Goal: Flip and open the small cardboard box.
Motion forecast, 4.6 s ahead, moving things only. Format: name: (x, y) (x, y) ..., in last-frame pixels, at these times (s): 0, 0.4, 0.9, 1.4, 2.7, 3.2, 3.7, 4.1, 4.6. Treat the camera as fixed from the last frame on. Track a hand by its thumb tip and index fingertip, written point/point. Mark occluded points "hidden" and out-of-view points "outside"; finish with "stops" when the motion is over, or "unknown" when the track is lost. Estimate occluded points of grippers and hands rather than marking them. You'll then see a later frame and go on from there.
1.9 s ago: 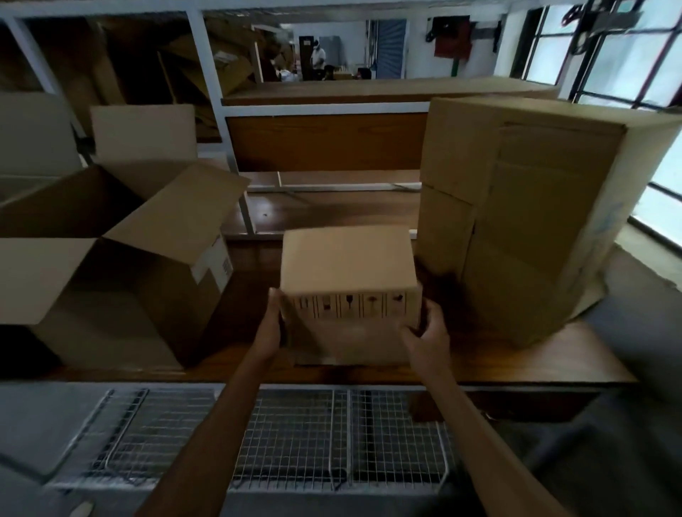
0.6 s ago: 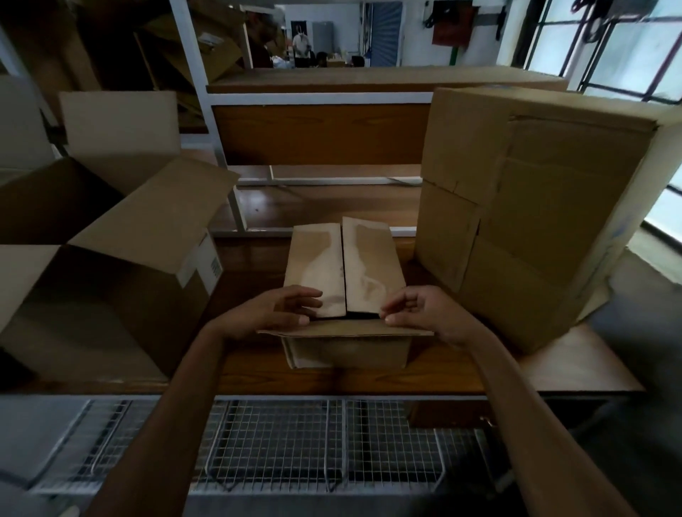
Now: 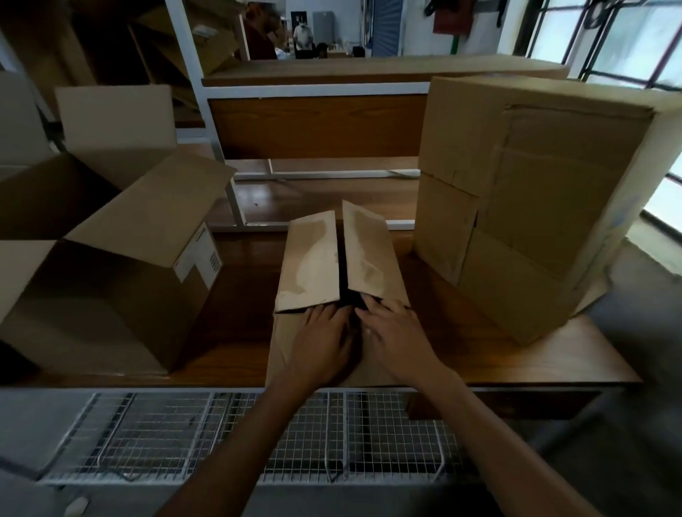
small cardboard box with handling symbols: (341, 296) (354, 298) (353, 294) (342, 294) (346, 305) (343, 308) (345, 300) (300, 293) (272, 269)
left hand: (355, 328)/(353, 307) (364, 324)/(353, 310) (356, 296)/(343, 268) (289, 306)/(280, 292) (295, 240)/(287, 219) (290, 235)/(283, 217) (293, 262)/(286, 237) (243, 269)/(244, 252) (317, 241)/(325, 217)
right hand: (365, 320)/(353, 305) (391, 315)/(411, 287) (390, 315)/(396, 303) (377, 296)/(392, 289) (333, 225)/(337, 219) (337, 222)/(340, 210) (382, 270)/(389, 243) (340, 268)/(345, 240) (399, 222)/(404, 206)

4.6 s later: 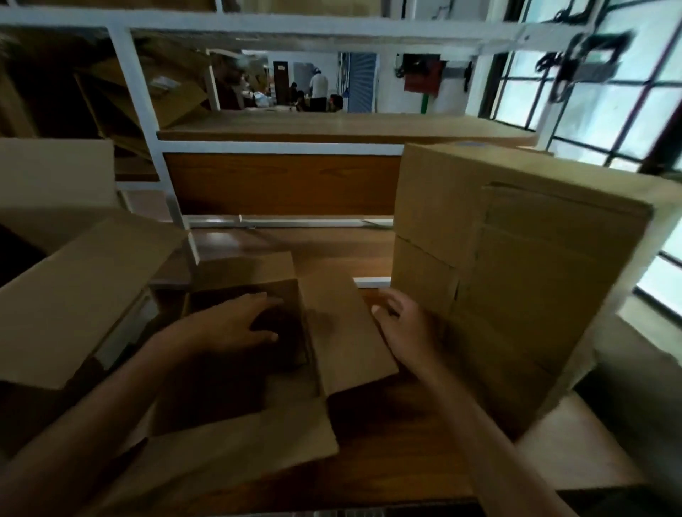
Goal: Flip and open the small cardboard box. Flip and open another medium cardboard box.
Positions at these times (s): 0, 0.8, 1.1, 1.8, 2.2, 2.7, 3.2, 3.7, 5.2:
medium Flipkart cardboard box: (517, 277) (470, 285) (462, 282) (462, 273) (464, 278) (475, 287) (486, 372) (487, 360) (508, 371)
left hand: (276, 332)/(288, 299) (600, 157)/(576, 139) (543, 162)/(522, 163) (461, 143)/(436, 149) (466, 166)/(414, 149) (520, 255)/(468, 272) (517, 467)/(464, 401) outside/(488, 444) (318, 432)/(323, 422)
right hand: (374, 304)/(380, 283) (639, 174)/(615, 184) (645, 170)/(604, 177) (637, 163)/(668, 147) outside outside outside outside (440, 457)/(437, 413)

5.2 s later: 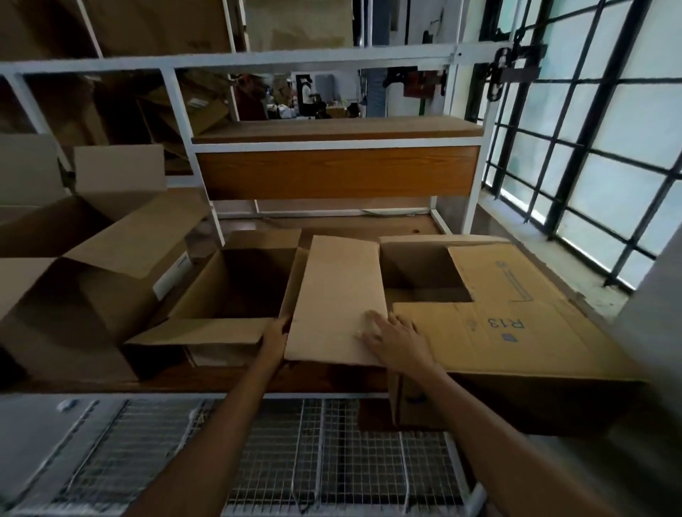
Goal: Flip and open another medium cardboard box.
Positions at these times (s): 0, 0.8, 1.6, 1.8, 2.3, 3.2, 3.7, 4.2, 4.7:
medium Flipkart cardboard box: (469, 325) (464, 329) (497, 316) (505, 316) (541, 350) (464, 334) (476, 314) (465, 303) (438, 308)
left hand: (289, 323)/(296, 323) (381, 315)/(383, 312) (436, 261)/(427, 266) (437, 246)/(428, 253) (507, 326)/(493, 312) (425, 373)/(410, 358) (476, 280)/(484, 273) (578, 354)/(559, 337) (504, 360)/(506, 357)
right hand: (361, 329)/(370, 314) (381, 340)/(379, 314) (494, 318)/(498, 310) (501, 313)/(511, 292) (597, 310)/(590, 330) (483, 368)/(470, 356) (492, 300)/(478, 284) (573, 291)/(580, 278) (527, 317)/(536, 340)

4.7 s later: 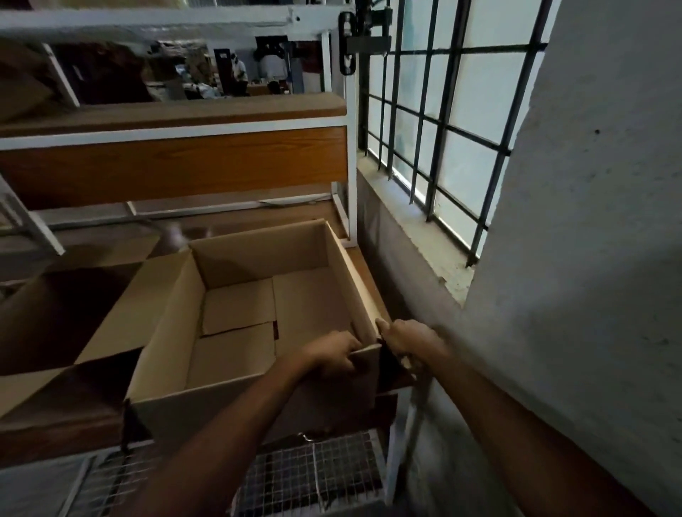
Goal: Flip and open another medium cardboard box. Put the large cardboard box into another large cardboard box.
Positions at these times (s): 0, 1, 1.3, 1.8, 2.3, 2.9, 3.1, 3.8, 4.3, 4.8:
medium Flipkart cardboard box: (266, 325) (293, 305) (291, 308) (248, 309) stops
left hand: (351, 369)/(358, 363) (287, 365)/(291, 353) (286, 366)/(286, 349) (101, 446)/(83, 394) outside unknown
right hand: (377, 316)/(394, 336) (337, 334)/(343, 348) (332, 334)/(338, 340) (120, 433)/(159, 383) outside unknown

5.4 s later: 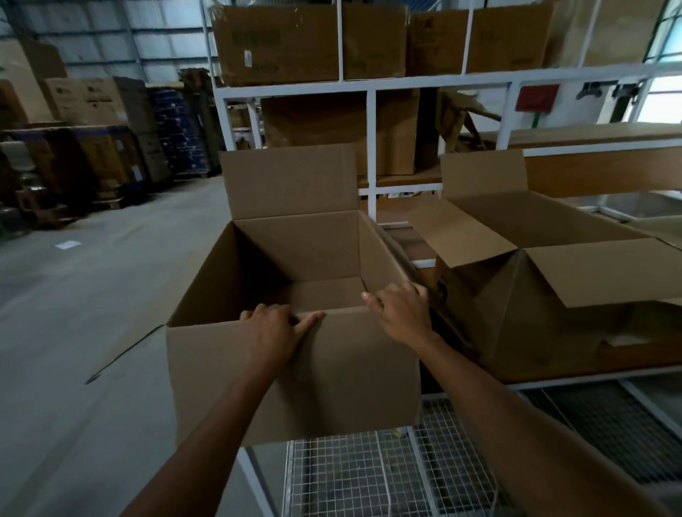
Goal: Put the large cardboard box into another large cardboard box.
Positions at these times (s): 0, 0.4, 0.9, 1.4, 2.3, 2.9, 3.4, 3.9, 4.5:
large open cardboard box: (298, 298) (330, 308) stops
left hand: (318, 312)/(293, 333) (354, 324)/(343, 296) (639, 379)/(626, 351) outside outside outside outside outside outside
right hand: (367, 291)/(375, 307) (389, 347)/(408, 311) outside outside outside outside outside outside outside

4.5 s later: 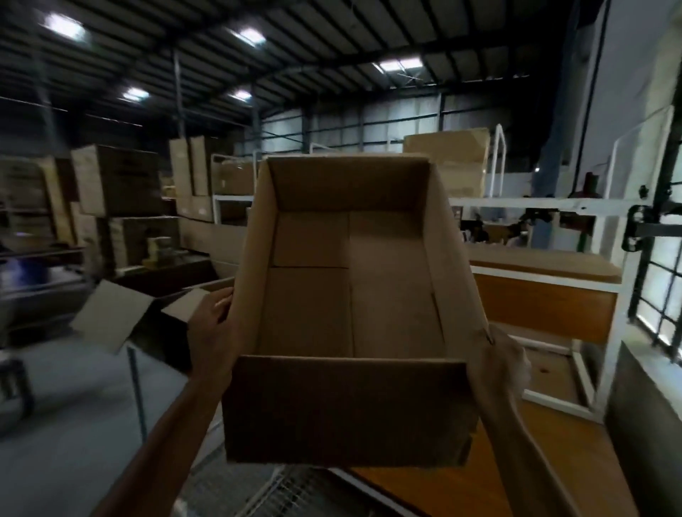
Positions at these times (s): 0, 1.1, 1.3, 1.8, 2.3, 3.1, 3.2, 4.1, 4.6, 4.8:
medium Flipkart cardboard box: (350, 298) outside outside outside outside outside (6, 268) (144, 256) (139, 269) (142, 271)
left hand: (237, 302)/(238, 285) outside outside outside outside unknown
right hand: (486, 327)/(471, 346) (105, 403)/(101, 420) (94, 406)/(96, 419) (92, 409)/(95, 416) (47, 395)/(48, 402) (45, 270)/(53, 271) (52, 259)/(62, 258) (150, 256)/(155, 261) (141, 280)/(146, 286) (141, 286)/(147, 293)

